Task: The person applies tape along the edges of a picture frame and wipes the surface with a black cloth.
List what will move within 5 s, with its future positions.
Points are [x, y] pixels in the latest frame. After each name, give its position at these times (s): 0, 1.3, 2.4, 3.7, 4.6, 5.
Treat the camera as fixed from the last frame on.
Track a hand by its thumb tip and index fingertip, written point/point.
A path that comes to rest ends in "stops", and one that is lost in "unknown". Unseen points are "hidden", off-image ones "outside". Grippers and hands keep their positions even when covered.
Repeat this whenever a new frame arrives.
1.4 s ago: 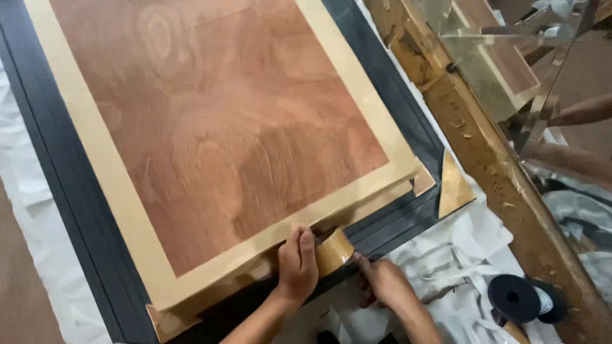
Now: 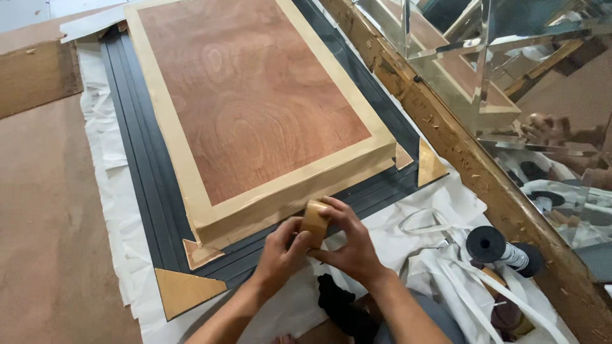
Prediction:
roll of brown tape: [315, 224] [313, 209] [310, 216] [325, 213] [270, 231] [289, 225]
left hand: [309, 232]/[315, 225] [328, 228]/[318, 204] [324, 231]/[317, 215] [310, 222]/[320, 203] [276, 243]/[279, 211] [295, 238]/[298, 214]
right hand: [307, 251]/[319, 211] [326, 226]/[340, 226] [337, 216]/[340, 194] [338, 207]/[337, 206] [431, 147]/[432, 150] [430, 145]/[432, 149]

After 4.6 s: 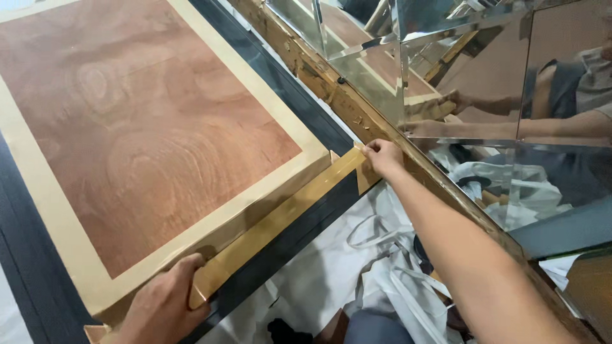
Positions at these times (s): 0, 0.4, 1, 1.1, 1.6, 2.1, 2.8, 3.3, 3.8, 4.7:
roll of brown tape: [194, 289] [216, 275] [211, 271] [211, 270] [211, 267] [212, 265] [211, 265] [220, 256] [228, 252] [228, 244]
black cloth: [287, 333] [287, 333] [287, 333] [287, 333] [287, 333] [287, 333] [287, 333] [287, 333] [296, 313] [251, 232]
left hand: [204, 302]/[202, 261] [226, 290]/[226, 259] [226, 282]/[223, 253] [224, 280]/[222, 252] [225, 277]/[222, 250] [226, 276]/[223, 250] [223, 273]/[222, 251] [231, 264]/[229, 245] [234, 260]/[231, 253] [238, 258]/[232, 249]
right hand: [364, 149]/[365, 151] [363, 146]/[366, 150] [360, 148]/[367, 150] [360, 149]/[373, 145] [370, 156]/[360, 145] [385, 164]/[374, 149] [378, 155]/[365, 153] [295, 258]/[297, 251] [289, 307]/[278, 298] [263, 258]/[244, 243]

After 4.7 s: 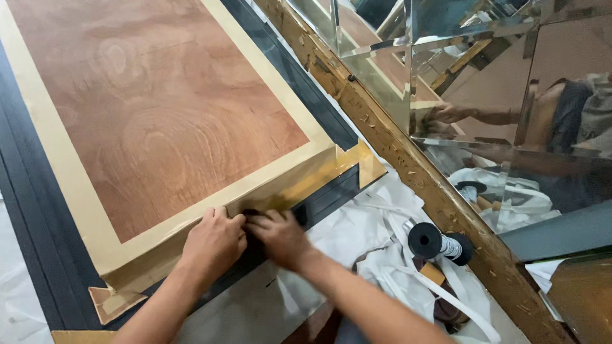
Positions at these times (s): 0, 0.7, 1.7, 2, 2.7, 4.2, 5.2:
roll of brown tape: [232, 225] [236, 231] [234, 227] [235, 226] [234, 227] [218, 238] outside
black cloth: [254, 216] [308, 194] [345, 173] [347, 170] [360, 158] [292, 200] [308, 190]
left hand: [241, 238]/[236, 229] [241, 239]/[236, 233] [245, 239]/[235, 232] [245, 241]/[236, 228] [241, 241]/[236, 231] [223, 254]/[218, 215] outside
right hand: [264, 242]/[248, 225] [316, 211]/[292, 192] [354, 176]/[338, 155] [351, 172]/[343, 156] [370, 155]/[360, 138] [302, 227]/[292, 187] [315, 203]/[306, 183]

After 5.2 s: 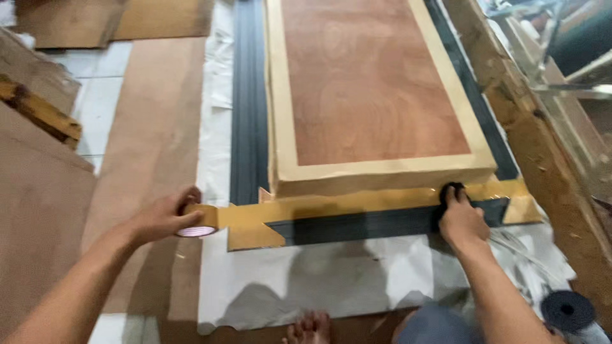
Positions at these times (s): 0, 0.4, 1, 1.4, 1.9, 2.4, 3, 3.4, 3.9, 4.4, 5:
roll of brown tape: [197, 220] [199, 216] [206, 217] [208, 218] [213, 218] [206, 218] [198, 215] [198, 215] [206, 217] [206, 216] [210, 212]
black cloth: [450, 198] [448, 202] [400, 203] [260, 207] [458, 211] [294, 216] [267, 211] [267, 212] [244, 205] [248, 193] [281, 258]
left hand: [200, 215]/[198, 206] [209, 210]/[196, 207] [217, 213]/[215, 204] [220, 212]/[217, 205] [224, 211]/[219, 206] [218, 211]/[214, 204] [208, 205]/[209, 201] [210, 205]/[209, 202] [219, 207]/[213, 206] [217, 206]/[214, 204] [222, 207]/[232, 193]
right hand: [453, 212]/[449, 191] [453, 213]/[448, 191] [403, 218]/[401, 222] [261, 231]/[252, 210] [463, 216]/[460, 191] [304, 238]/[287, 210] [275, 234]/[257, 213] [278, 235]/[260, 213] [242, 225]/[230, 209] [241, 210]/[235, 194] [347, 258]/[360, 257]

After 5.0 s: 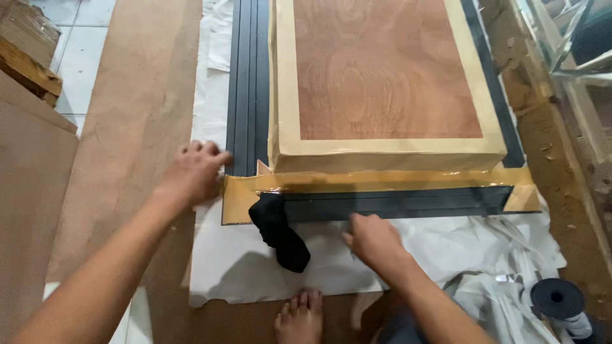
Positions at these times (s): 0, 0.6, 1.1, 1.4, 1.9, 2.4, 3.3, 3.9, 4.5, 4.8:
roll of brown tape: [206, 182] [196, 185] [197, 186] [199, 186] [205, 183] [204, 183] [199, 178] [201, 180] [252, 182] [342, 223]
black cloth: [279, 232] [280, 262] [246, 220] [246, 220] [246, 220] [246, 220] [271, 239] [257, 195] [339, 195] [462, 186]
small razor blade: hidden [355, 242] [327, 208] [287, 196] [229, 178] [228, 176] [236, 277] [236, 277] hidden hidden
left hand: [219, 176]/[230, 163] [292, 273]/[299, 266] [190, 202]/[203, 168] [192, 198]/[206, 173] [194, 190]/[210, 170] [193, 190]/[209, 169] [193, 188]/[193, 164] [198, 188]/[193, 161] [260, 197]/[256, 160] [351, 239]/[349, 209]
right hand: [348, 236]/[361, 235] [355, 254]/[359, 245] [320, 219]/[329, 220] [242, 177]/[243, 190] [230, 185]/[235, 187] [225, 183]/[229, 188] [289, 241]/[279, 231] [274, 212]/[250, 191] [363, 206]/[344, 190] [463, 197]/[464, 195]

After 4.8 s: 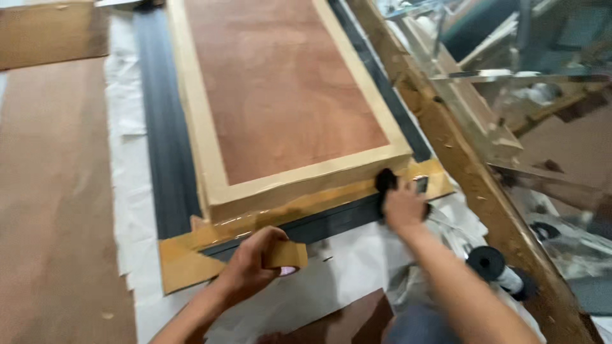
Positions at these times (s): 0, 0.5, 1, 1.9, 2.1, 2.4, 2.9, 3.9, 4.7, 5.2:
roll of brown tape: [282, 258] [315, 236] [312, 211] [339, 236] [341, 233] [288, 231] [235, 245] [228, 246] [242, 245] [242, 242]
black cloth: [387, 188] [409, 192] [411, 195] [343, 289] stops
left hand: [293, 271]/[285, 242] [321, 248]/[319, 226] [309, 218]/[312, 195] [332, 245]/[344, 219] [330, 250]/[341, 218] [290, 245]/[299, 210] [242, 259]/[241, 226] [232, 232]/[232, 240] [249, 255]/[243, 229] [246, 255]/[249, 224]
right hand: [391, 198]/[392, 196] [415, 184]/[419, 181] [425, 201]/[421, 193] [357, 225]/[356, 227] [368, 215]/[367, 218] [434, 179]/[431, 178] [440, 170]/[443, 172] [444, 170]/[455, 168] [454, 184]/[448, 180] [455, 181]/[445, 178]

